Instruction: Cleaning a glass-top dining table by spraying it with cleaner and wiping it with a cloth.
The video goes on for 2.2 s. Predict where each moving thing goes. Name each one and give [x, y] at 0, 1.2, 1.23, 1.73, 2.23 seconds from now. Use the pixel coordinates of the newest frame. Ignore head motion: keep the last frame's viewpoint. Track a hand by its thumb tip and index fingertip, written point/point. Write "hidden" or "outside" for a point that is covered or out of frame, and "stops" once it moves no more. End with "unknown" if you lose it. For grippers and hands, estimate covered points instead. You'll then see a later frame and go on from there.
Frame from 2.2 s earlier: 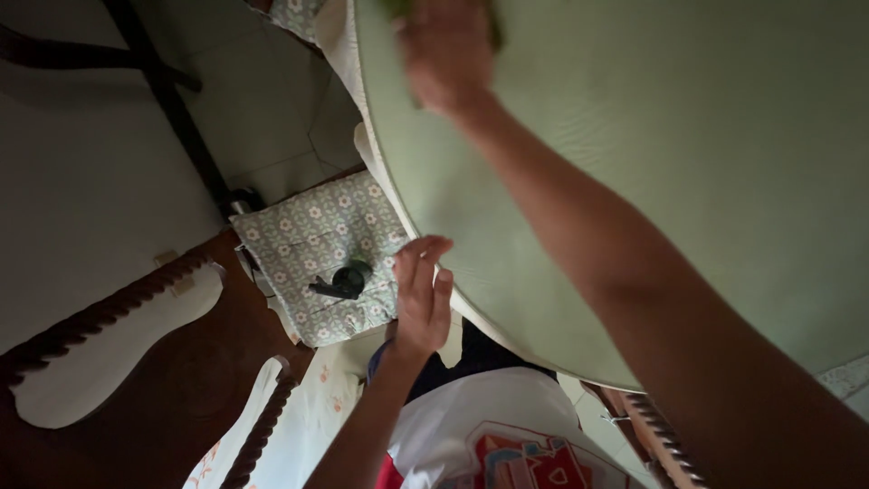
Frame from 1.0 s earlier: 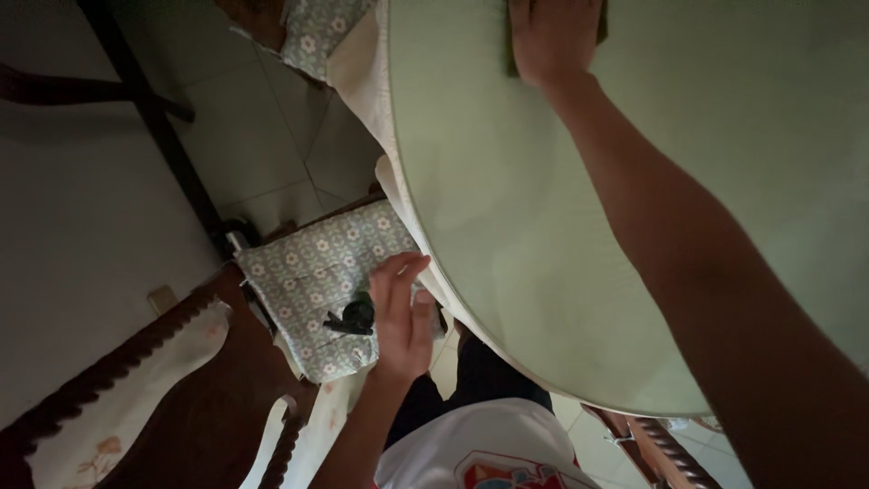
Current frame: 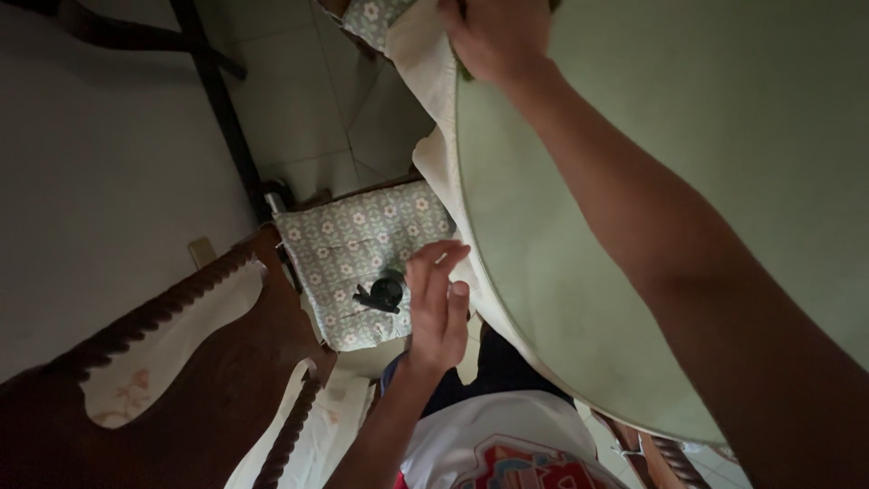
olive green cloth: [497, 20] [531, 51] [532, 65] [592, 351] [638, 235]
left hand: [463, 282]/[474, 245] [520, 288]/[521, 254] [520, 290]/[521, 254] [570, 359]/[580, 332] [692, 332]/[697, 303]
right hand: [449, 4]/[461, 5] [496, 67]/[500, 24] [493, 81]/[497, 31] [559, 377]/[560, 352] [599, 276]/[616, 227]

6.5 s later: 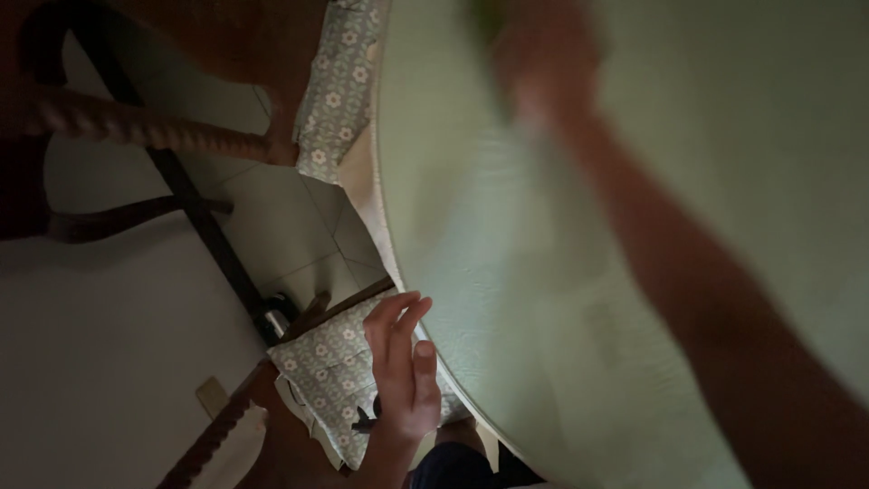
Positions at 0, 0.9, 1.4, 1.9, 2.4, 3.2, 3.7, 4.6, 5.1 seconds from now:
olive green cloth: [523, 41] [490, 384] [502, 385] [618, 464] outside [667, 450] outside outside outside
left hand: [426, 343]/[433, 303] [428, 449]/[443, 397] outside/[523, 447] outside/[621, 484] outside [635, 451]/[633, 422] outside outside outside
right hand: [529, 62]/[503, 36] [480, 417]/[458, 391] [480, 417]/[467, 391] [591, 488]/[594, 464] outside outside outside outside outside

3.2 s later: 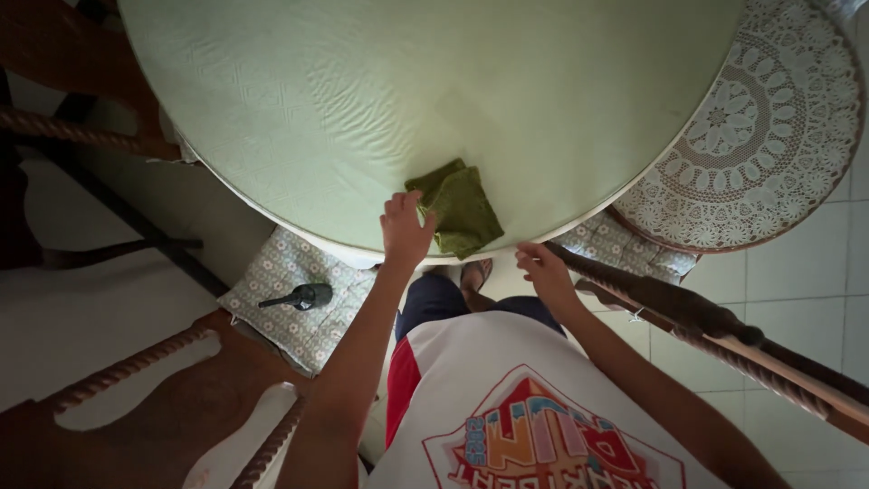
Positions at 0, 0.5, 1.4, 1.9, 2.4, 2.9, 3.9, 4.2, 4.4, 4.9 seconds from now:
olive green cloth: [458, 208] [445, 202] [465, 194] [464, 82] [430, 167] [443, 189] [410, 195] [408, 191] [424, 188] [566, 72]
left hand: [432, 218]/[421, 198] [446, 214]/[440, 211] [435, 232]/[441, 209] [376, 105]/[373, 99] [377, 232]/[374, 223] [388, 191]/[375, 178] [379, 202]/[366, 173] [432, 192]/[394, 166] [453, 194]/[428, 158] [597, 89]/[580, 41]
right hand: [517, 255]/[518, 246] [445, 250]/[467, 218] [467, 165]/[472, 169] [579, 28]/[577, 26] [514, 212]/[513, 209] [502, 187]/[513, 165] [468, 253]/[476, 249] [482, 258]/[483, 255] [498, 277]/[496, 277] [546, 328]/[539, 331]

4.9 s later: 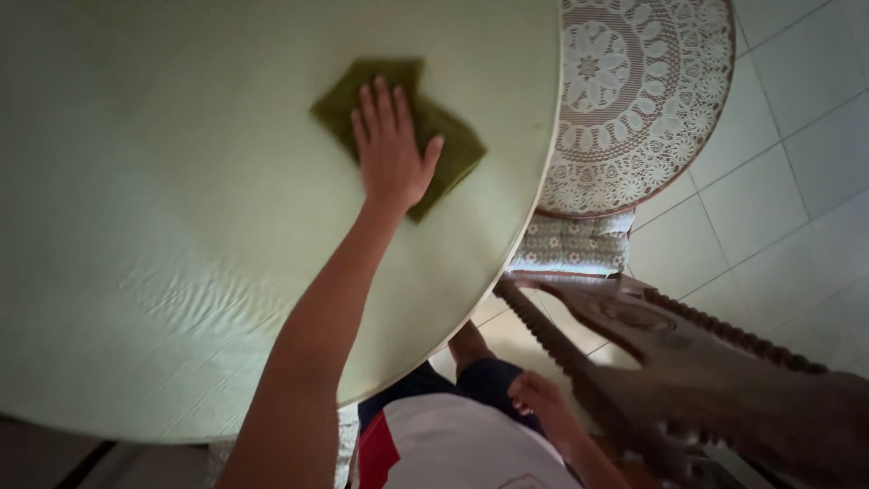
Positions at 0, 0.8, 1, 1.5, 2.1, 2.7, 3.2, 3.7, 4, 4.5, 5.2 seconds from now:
olive green cloth: [398, 133] [424, 260] [310, 255] [316, 33] [421, 249] [192, 61] [297, 207] [343, 309] [330, 301] stops
left hand: [441, 136]/[394, 92] [446, 276]/[430, 230] [342, 261]/[300, 221] [345, 41]/outside [429, 270]/[428, 222] [217, 59]/[164, 19] [319, 216]/[285, 182] [363, 327]/[331, 290] [305, 399]/[262, 375] [266, 462]/outside [288, 433]/[283, 435]
right hand: [519, 388]/[514, 395] [483, 362]/[478, 369] [482, 361]/[475, 366] [475, 363]/[466, 370] [473, 355]/[462, 363] [466, 353]/[453, 362] [447, 367]/[436, 375] [405, 368]/[406, 370] [357, 371]/[359, 364] outside/[273, 478] outside

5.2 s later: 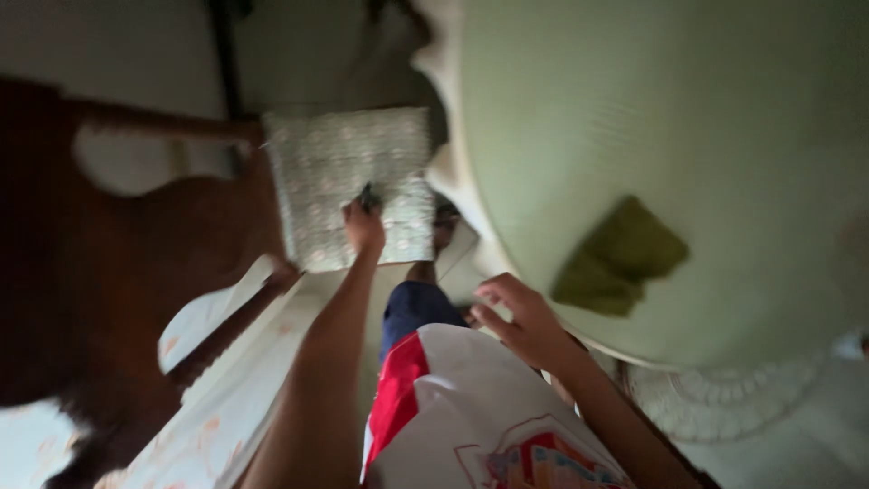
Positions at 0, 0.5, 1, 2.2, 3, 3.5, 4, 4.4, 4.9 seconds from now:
dark spray bottle: [367, 202] [491, 343] outside outside outside outside outside outside outside
left hand: [379, 210]/[369, 203] [481, 363]/[485, 346] outside outside outside outside outside outside outside
right hand: [476, 312]/[479, 295] [546, 439]/[552, 421] outside outside outside outside outside outside outside

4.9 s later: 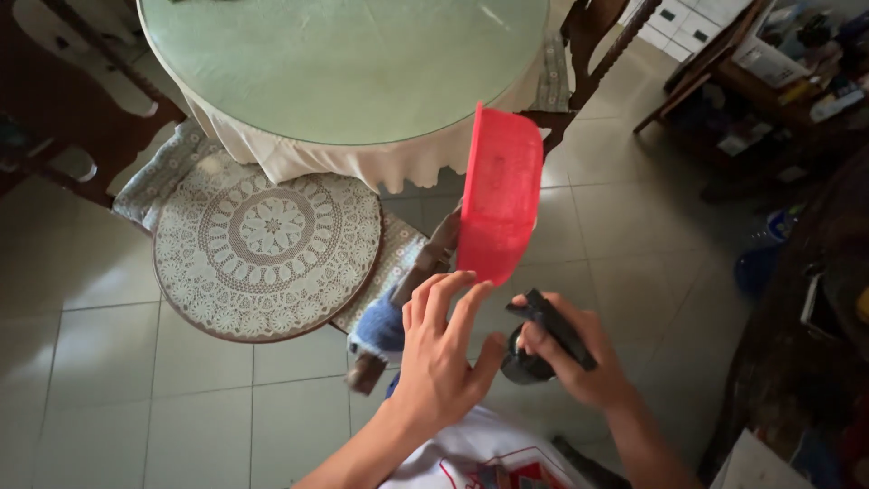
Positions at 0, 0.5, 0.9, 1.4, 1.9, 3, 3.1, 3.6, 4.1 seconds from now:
dark spray bottle: [538, 345] [670, 227] [721, 129] [604, 69] [536, 59] [576, 8] [574, 4] [579, 7] [611, 32]
left hand: [497, 344]/[493, 287] [635, 237]/[627, 190] [685, 174]/[672, 135] [603, 89]/[583, 70] [544, 88]/[525, 82] [536, 30]/[520, 25] [540, 27]/[523, 22] [525, 28]/[510, 17] [530, 44]/[515, 33]
right hand: [530, 337]/[516, 311] [663, 217]/[642, 202] [703, 120]/[691, 112] [590, 70]/[571, 62] [513, 67]/[511, 65] [560, 17]/[555, 16] [560, 12]/[553, 10] [557, 9]/[557, 8] [583, 27]/[582, 28]

